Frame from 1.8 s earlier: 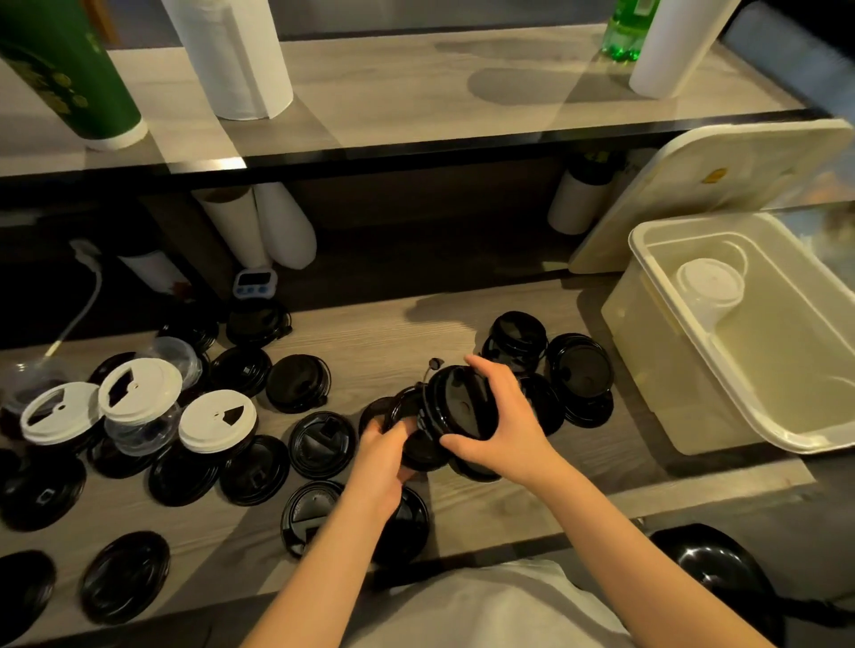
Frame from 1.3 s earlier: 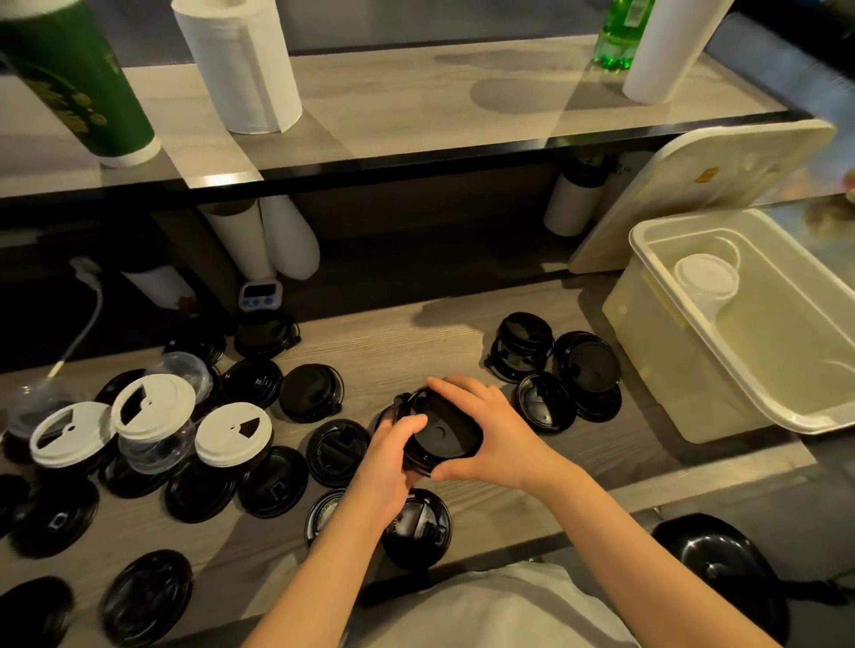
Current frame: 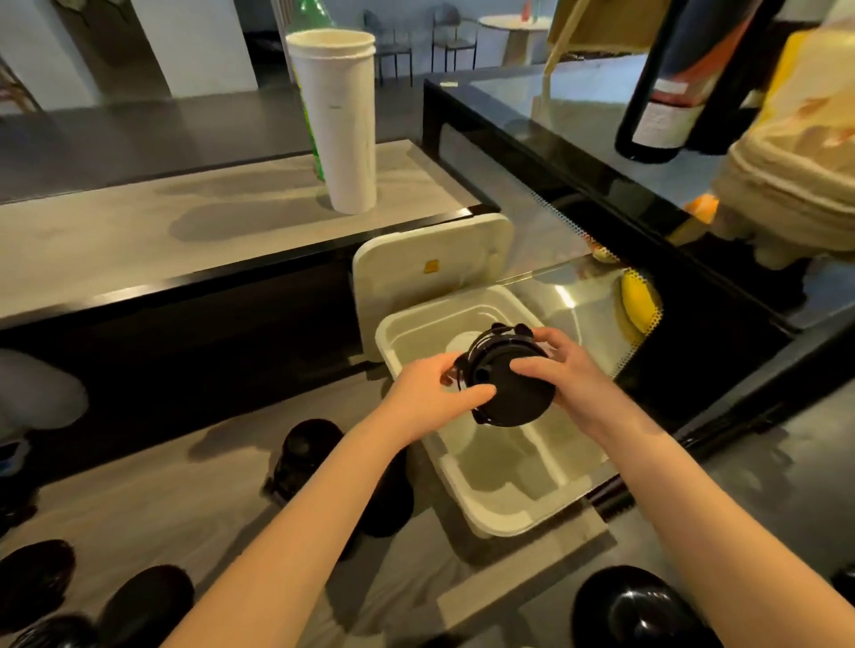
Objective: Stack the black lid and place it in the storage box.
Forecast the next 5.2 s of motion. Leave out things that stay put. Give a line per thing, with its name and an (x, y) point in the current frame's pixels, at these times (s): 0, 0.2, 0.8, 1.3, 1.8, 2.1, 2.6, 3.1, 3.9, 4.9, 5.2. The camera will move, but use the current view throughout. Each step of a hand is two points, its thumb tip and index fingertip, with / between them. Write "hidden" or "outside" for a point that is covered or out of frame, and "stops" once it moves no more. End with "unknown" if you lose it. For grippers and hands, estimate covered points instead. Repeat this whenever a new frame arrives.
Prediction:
stack of black lids with stoppers: (508, 378) (527, 410) (517, 439) stops
black lid with stopper: (145, 612) (145, 612) (145, 612) (145, 612) (145, 612) (145, 612) (145, 612) (149, 609) (81, 634) (156, 603) (158, 586)
black lid with stopper: (270, 603) (270, 603) (270, 603) (270, 603) (270, 603) (270, 603) (270, 603) (263, 599) (155, 586) hidden hidden
black flip-tab cup lid: (323, 525) (323, 525) (323, 525) (323, 525) (323, 525) (323, 525) (323, 525) (323, 525) (323, 525) (309, 529) (297, 532)
left hand: (491, 383)/(473, 353) (477, 392)/(461, 356) (469, 415)/(464, 382) (469, 413)/(465, 382) (450, 388)/(442, 358) (345, 402)/(335, 363) (181, 584)/(161, 529) (155, 641)/(134, 571) outside/(90, 562) (138, 601)/(141, 569) (139, 589)/(148, 556)
right hand: (503, 366)/(514, 342) (508, 402)/(516, 376) (495, 439)/(486, 412) (511, 407)/(503, 407) (496, 381)/(491, 360) (420, 391)/(418, 359) (263, 576)/(260, 532) (253, 640)/(230, 560) outside/(127, 555) (285, 561)/(303, 500) (285, 550)/(294, 510)

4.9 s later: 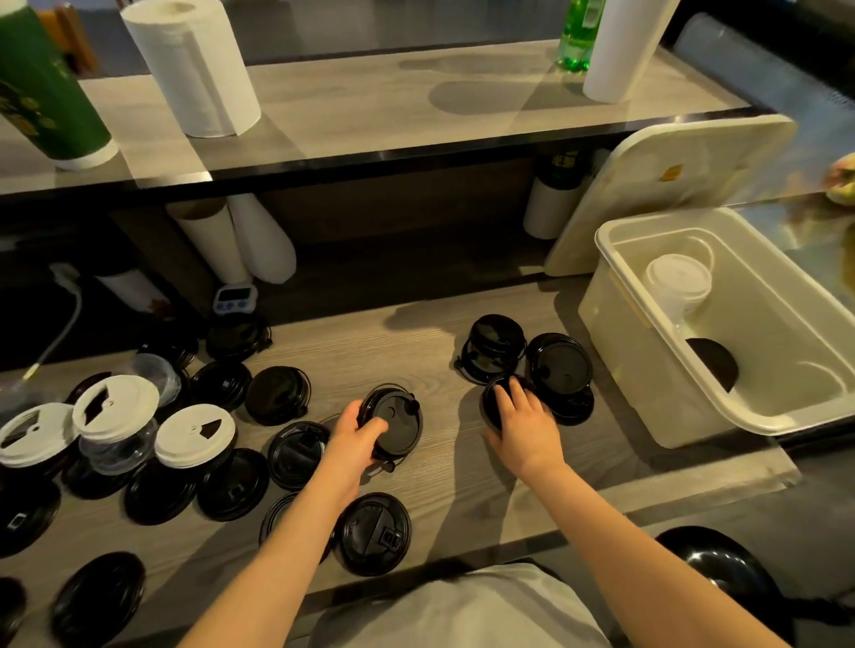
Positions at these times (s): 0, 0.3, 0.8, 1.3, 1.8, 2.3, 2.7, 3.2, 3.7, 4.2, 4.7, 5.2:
black lid with stopper: (390, 428) (392, 416) (392, 425) (486, 362) (664, 301) (683, 295) (688, 304) (717, 298) (770, 306) (715, 353) (716, 354) (701, 355)
black flip-tab cup lid: (505, 404) (504, 401) (474, 412) (600, 360) (775, 322) (709, 395) (688, 407) (708, 399) stops
left hand: (388, 420)/(372, 402) (393, 411)/(374, 394) (388, 416)/(370, 391) (471, 352)/(459, 329) (642, 289)/(629, 267) (656, 289)/(651, 264) (659, 299)/(655, 274) (687, 289)/(696, 261) (742, 291)/(727, 281) (708, 327)/(695, 311) stops
right hand: (485, 424)/(499, 379) (495, 412)/(498, 383) (479, 398)/(481, 375) (618, 338)/(617, 324) (766, 300)/(771, 287) (695, 386)/(659, 367) (674, 385)/(637, 381) (717, 314)/(694, 308) (779, 302)/(763, 273) (723, 333)/(699, 322) (720, 331)/(695, 311) (732, 374)/(698, 331)

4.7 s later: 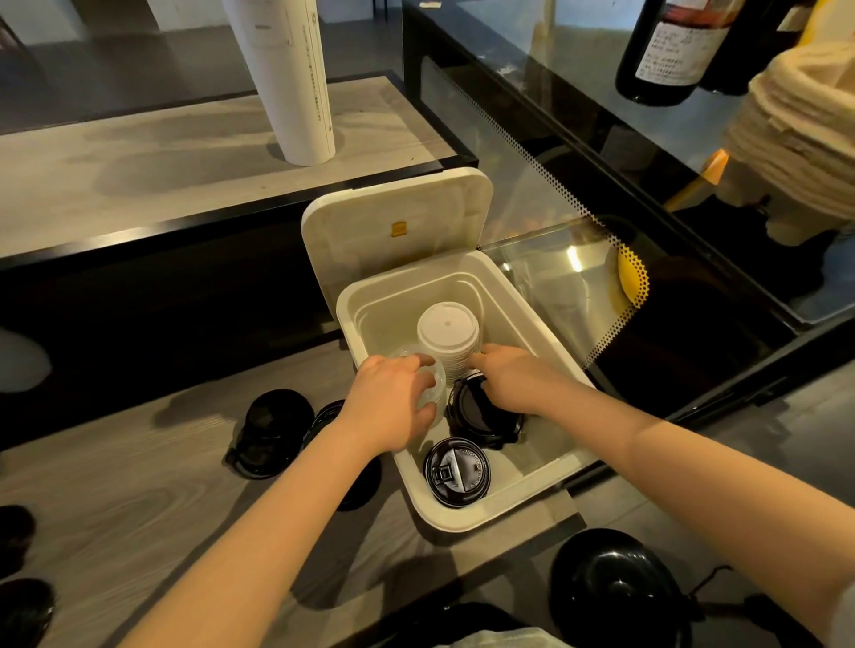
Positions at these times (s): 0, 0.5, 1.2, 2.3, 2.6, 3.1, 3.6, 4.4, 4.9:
stack of black lids with stoppers: (272, 432) (272, 432) (272, 432) (279, 431) (267, 421) (276, 445) (247, 506) (245, 507) (228, 505)
black lid with stopper: (341, 438) (341, 438) (341, 438) (329, 435) (327, 430) (337, 418) (260, 461) hidden hidden
left hand: (442, 397)/(441, 373) (441, 398)/(437, 376) (345, 375)/(349, 343) (291, 437)/(273, 386) (280, 424)/(245, 372) (277, 472)/(264, 405) (256, 540)/(217, 458) (218, 495)/(207, 513) (204, 503)/(195, 499)
right hand: (483, 383)/(466, 361) (504, 425)/(474, 381) (424, 376)/(425, 346) (306, 475)/(313, 403) (291, 461)/(317, 393) (290, 442)/(326, 377) (224, 504)/(251, 429) (255, 496)/(286, 465) (223, 509)/(249, 480)

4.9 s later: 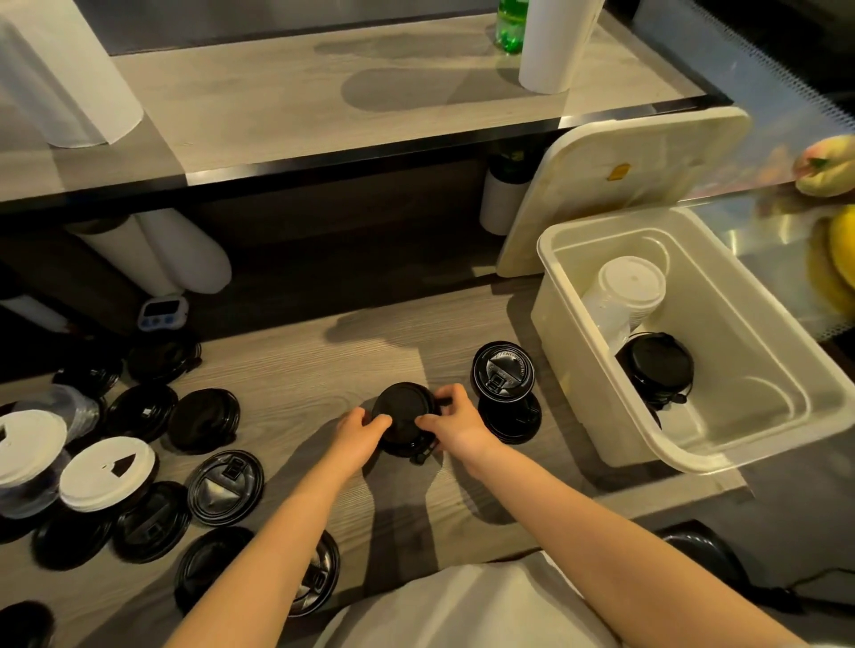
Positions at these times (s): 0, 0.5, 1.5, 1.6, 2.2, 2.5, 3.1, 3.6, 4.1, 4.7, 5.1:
stack of black lids with stoppers: (405, 420) (445, 384) (403, 379) (405, 380) (388, 380) (502, 345) (651, 314) (654, 311) (677, 312) (745, 313) (725, 330)
black flip-tab cup lid: (502, 371) (491, 372) (473, 372) (470, 375) (472, 371) (611, 320) (673, 410) (643, 421) (657, 421) stops
left hand: (388, 414)/(369, 410) (427, 377)/(435, 372) (397, 373)/(397, 366) (397, 375)/(399, 366) (377, 374)/(368, 364) (475, 335)/(471, 319) (609, 294)/(597, 280) (604, 297)/(597, 283) (625, 297)/(629, 281) (701, 291)/(705, 282) (685, 315)/(660, 314)
right hand: (413, 421)/(429, 400) (476, 365)/(469, 348) (473, 381)/(485, 353) (470, 381)/(477, 353) (458, 380)/(474, 351) (586, 316)/(611, 283) (660, 402)/(631, 373) (633, 397)/(604, 386) (641, 350)/(624, 336) (732, 305)/(716, 279) (738, 329)/(724, 262)

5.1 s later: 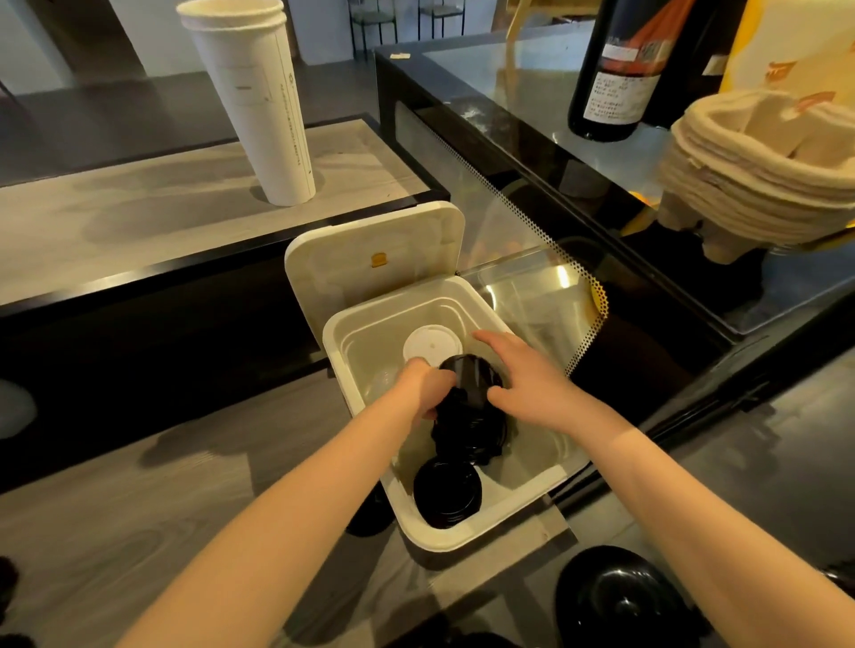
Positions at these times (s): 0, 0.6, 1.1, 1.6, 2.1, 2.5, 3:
stack of black lids with stoppers: (469, 393) (471, 411) (454, 421) (442, 438) stops
black flip-tab cup lid: (370, 513) (370, 513) (370, 513) (370, 513) (359, 508) (350, 504) (285, 458)
left hand: (455, 379)/(445, 379) (455, 402)/(461, 405) (413, 390)/(407, 377) (371, 385)/(376, 366) (261, 482)/(259, 447) (288, 529)/(279, 493) (246, 444)/(247, 438)
right hand: (486, 388)/(469, 328) (491, 403)/(484, 398) (461, 424)/(448, 403) (428, 414)/(431, 399) (295, 498)/(295, 461) (369, 530)/(352, 466) (268, 505)/(295, 419)

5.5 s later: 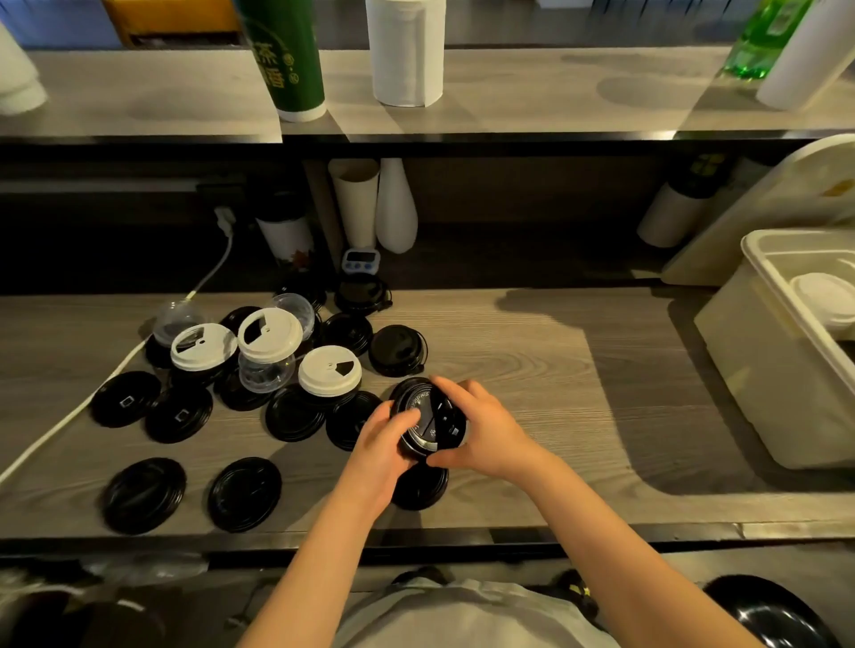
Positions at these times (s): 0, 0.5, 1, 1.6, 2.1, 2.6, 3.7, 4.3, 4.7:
black flip-tab cup lid: (432, 420) (336, 402) (335, 419) (389, 423) hidden hidden hidden hidden hidden
black flip-tab cup lid: (419, 485) (415, 473) (414, 473) (423, 408) (414, 426) (336, 417) (406, 396) hidden hidden
black flip-tab cup lid: (420, 410) (420, 410) (420, 410) hidden hidden (419, 408) (435, 382) (535, 369) (763, 339)
left hand: (415, 409)/(425, 395) (329, 406)/(325, 388) (329, 424)/(325, 406) (379, 410)/(392, 394) (396, 421)/(401, 403) (326, 419)/(317, 397) (398, 388)/(403, 367) (523, 362)/(530, 345) (752, 331)/(767, 310)
right hand: (427, 458)/(430, 371) (412, 485)/(428, 431) (408, 494)/(425, 437) (428, 408)/(425, 371) (422, 421)/(418, 384) (417, 403)/(449, 369) (436, 372)/(439, 340) (552, 358)/(551, 318) (810, 331)/(818, 294)

